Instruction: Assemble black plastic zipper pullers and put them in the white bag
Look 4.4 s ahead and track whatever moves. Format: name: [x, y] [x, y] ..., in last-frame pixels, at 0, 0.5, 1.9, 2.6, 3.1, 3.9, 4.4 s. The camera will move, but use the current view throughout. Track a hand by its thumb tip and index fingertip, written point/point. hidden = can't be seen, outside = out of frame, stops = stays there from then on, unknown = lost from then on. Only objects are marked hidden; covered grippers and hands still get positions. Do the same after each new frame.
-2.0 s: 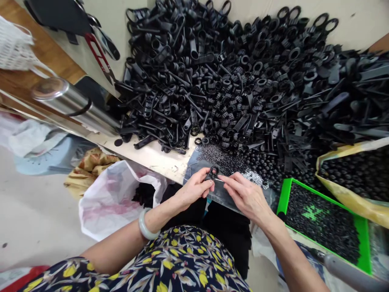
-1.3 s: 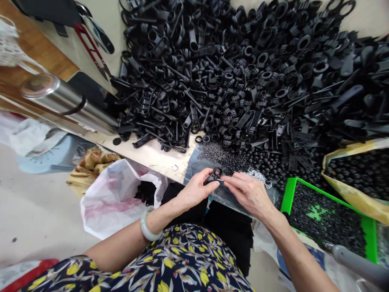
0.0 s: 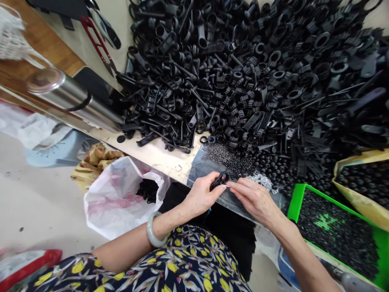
black plastic ring-ended puller body: [219, 180] [220, 181] [218, 176] [220, 177] [222, 181] [224, 188] [211, 171]
thin metal pin tool: [227, 187] [226, 186] hidden hidden hidden [270, 212] [284, 207]
left hand: [225, 186]/[225, 182] [226, 185]/[226, 184] [221, 184]/[222, 182] [221, 186]/[215, 183] unknown
right hand: [233, 190]/[226, 185] [238, 192]/[228, 185] [235, 189]/[229, 187] [222, 198]/[220, 194] [218, 195]/[213, 197] [270, 205]/[264, 199] [278, 201]/[272, 192]

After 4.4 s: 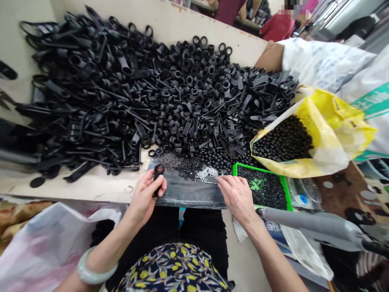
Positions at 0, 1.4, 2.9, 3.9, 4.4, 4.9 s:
black plastic ring-ended puller body: [157, 178] [172, 175] [177, 182] [177, 187] [180, 190] [182, 189]
flat black plastic lever tab: hidden [182, 178] [183, 194] [174, 199] stops
left hand: [169, 176]/[164, 173] [181, 175]/[174, 167] [182, 181]/[184, 180] [177, 190]/[183, 180] [181, 203]/[187, 181] [181, 203]/[188, 186]
right hand: [221, 182]/[217, 177] [186, 186]/[188, 176] [185, 200]/[188, 193] [175, 194]/[177, 199] [178, 196]/[178, 189] [177, 196]/[175, 196]

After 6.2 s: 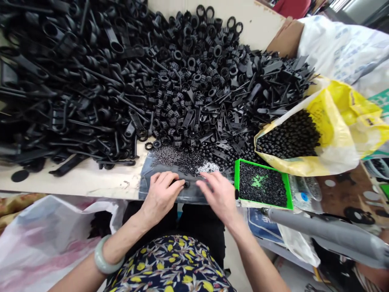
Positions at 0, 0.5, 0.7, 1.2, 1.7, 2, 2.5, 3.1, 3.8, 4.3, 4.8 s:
left hand: [180, 184]/[186, 182] [209, 159]/[207, 160] [211, 153]/[209, 155] [184, 177]/[187, 169] [188, 180]/[191, 177] [189, 182]/[191, 179] [189, 182]/[190, 179] [188, 183]/[190, 180] [188, 183]/[190, 182] [189, 183]/[190, 179] [190, 184]/[189, 182]
right hand: [198, 181]/[200, 173] [223, 166]/[220, 166] [214, 175]/[215, 177] [208, 175]/[210, 177] [207, 176]/[208, 179] [200, 179]/[200, 181] [195, 181]/[192, 181] [194, 182]/[191, 182] [202, 191]/[194, 184] [287, 223]/[287, 219] [286, 211]/[289, 206]

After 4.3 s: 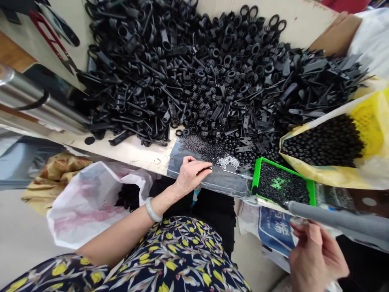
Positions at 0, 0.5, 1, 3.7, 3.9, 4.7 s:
gray electric screwdriver: [343, 221] [343, 221] [335, 201] [291, 204] stops
left hand: [212, 170]/[212, 167] [213, 171]/[211, 170] [211, 171]/[211, 171] [171, 140]/[171, 140] [166, 146]/[164, 147] [197, 155]/[195, 156]
right hand: [310, 225]/[310, 223] [310, 212]/[314, 210] [270, 180]/[288, 173] unknown

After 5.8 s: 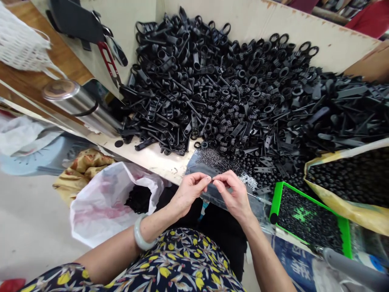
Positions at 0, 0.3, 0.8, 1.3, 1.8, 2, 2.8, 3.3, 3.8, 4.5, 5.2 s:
black plastic ring-ended puller body: hidden hidden hidden hidden hidden hidden [193, 162] [194, 163] [203, 175] [206, 189] [207, 190]
left hand: [215, 177]/[211, 185] [215, 179]/[212, 186] [217, 186]/[215, 190] [217, 184]/[214, 188] [216, 183]/[213, 190] [215, 181]/[214, 187] [193, 171]/[188, 176] [198, 166]/[190, 168] [206, 177]/[199, 174] [212, 199]/[209, 182] [209, 201]/[210, 181]
right hand: [217, 183]/[214, 183] [217, 185]/[215, 184] [219, 186]/[217, 187] [217, 189]/[215, 184] [216, 188]/[214, 182] [216, 186]/[214, 181] [215, 189]/[212, 185] [215, 192]/[212, 187] [214, 187]/[212, 183] [214, 198]/[208, 191] [214, 198]/[210, 192]

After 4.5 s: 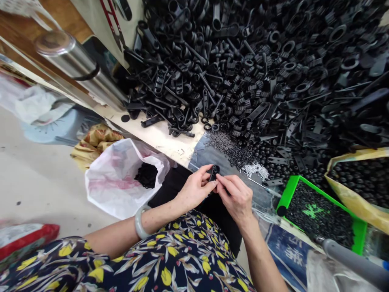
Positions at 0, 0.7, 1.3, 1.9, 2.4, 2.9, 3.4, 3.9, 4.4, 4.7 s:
black plastic ring-ended puller body: [213, 174] [214, 175] [214, 174] [213, 172] [214, 172] [212, 171] [214, 172] [219, 164] [224, 169] [218, 169]
flat black plastic lever tab: hidden hidden hidden hidden hidden hidden hidden [271, 160] [234, 177] [226, 185]
left hand: [219, 184]/[216, 167] [215, 185]/[217, 166] [214, 185]/[216, 164] [213, 183]/[216, 162] [213, 183]/[216, 162] [214, 183]/[217, 164] [221, 177]/[219, 170] [230, 165]/[221, 159] [229, 167]/[223, 159] [232, 176]/[221, 163]
right hand: [221, 183]/[215, 176] [220, 183]/[216, 177] [219, 177]/[218, 178] [220, 175]/[218, 177] [218, 174]/[219, 178] [221, 187]/[214, 184] [269, 179]/[265, 170] [274, 162]/[272, 155] [247, 185]/[247, 180] [232, 192]/[237, 184]

